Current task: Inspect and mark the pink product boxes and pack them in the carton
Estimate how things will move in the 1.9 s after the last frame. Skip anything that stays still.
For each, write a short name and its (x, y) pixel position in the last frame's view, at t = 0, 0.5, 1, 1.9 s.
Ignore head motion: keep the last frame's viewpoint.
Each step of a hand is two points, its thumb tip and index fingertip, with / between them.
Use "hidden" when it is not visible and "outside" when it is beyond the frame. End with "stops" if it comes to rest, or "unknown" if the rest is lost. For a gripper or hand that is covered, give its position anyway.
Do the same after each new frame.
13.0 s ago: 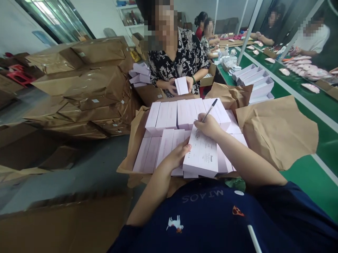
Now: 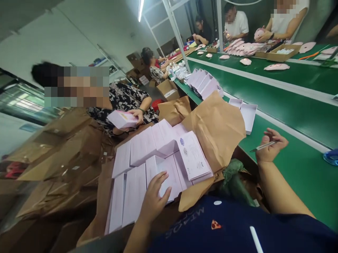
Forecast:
ballpoint pen with black cap: (266, 145) (201, 171) (129, 193) (108, 174)
pink product box: (193, 156) (191, 151) (126, 191) (128, 191)
left hand: (168, 187)/(168, 176) (191, 175)/(187, 155) (110, 206)/(110, 186) (117, 208)/(116, 185)
right hand: (267, 137)/(272, 138) (195, 160)/(201, 158) (113, 194)/(128, 180) (100, 189)/(104, 188)

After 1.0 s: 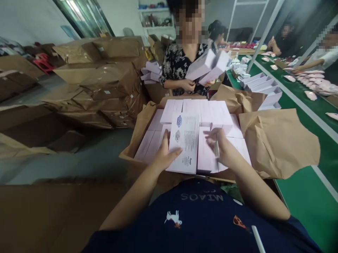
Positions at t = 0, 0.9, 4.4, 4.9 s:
ballpoint pen with black cap: (218, 149) (191, 121) hidden hidden
pink product box: hidden hidden (198, 116) (206, 115)
left hand: (179, 147)/(169, 130) (176, 151)/(174, 133) (190, 132)/(179, 123) (204, 125)/(196, 119)
right hand: (207, 141)/(212, 137) (170, 128)/(180, 129) unknown

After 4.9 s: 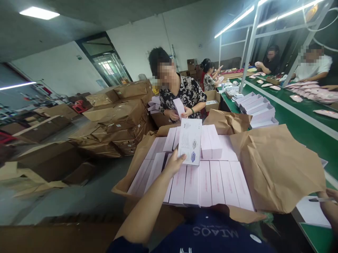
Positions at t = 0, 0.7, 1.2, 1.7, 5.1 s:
pink product box: (190, 141) (169, 176) (174, 176) (175, 175) hidden
left hand: (187, 153)/(184, 145) (166, 175)/(176, 165) (165, 175)/(177, 165) (165, 175)/(177, 164) (182, 182)/(180, 171)

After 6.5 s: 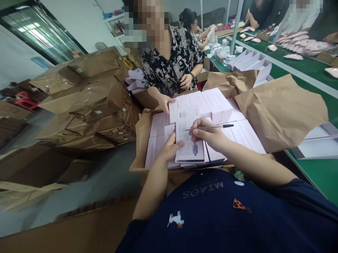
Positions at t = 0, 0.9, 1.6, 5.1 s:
ballpoint pen with black cap: (212, 127) (201, 121) (197, 124) hidden
pink product box: (189, 134) (194, 140) (199, 136) hidden
left hand: (185, 140)/(182, 128) (191, 156)/(185, 130) (191, 156)/(184, 129) (188, 137)/(180, 132)
right hand: (192, 130)/(195, 129) (177, 138)/(190, 137) (188, 138)/(193, 137) unknown

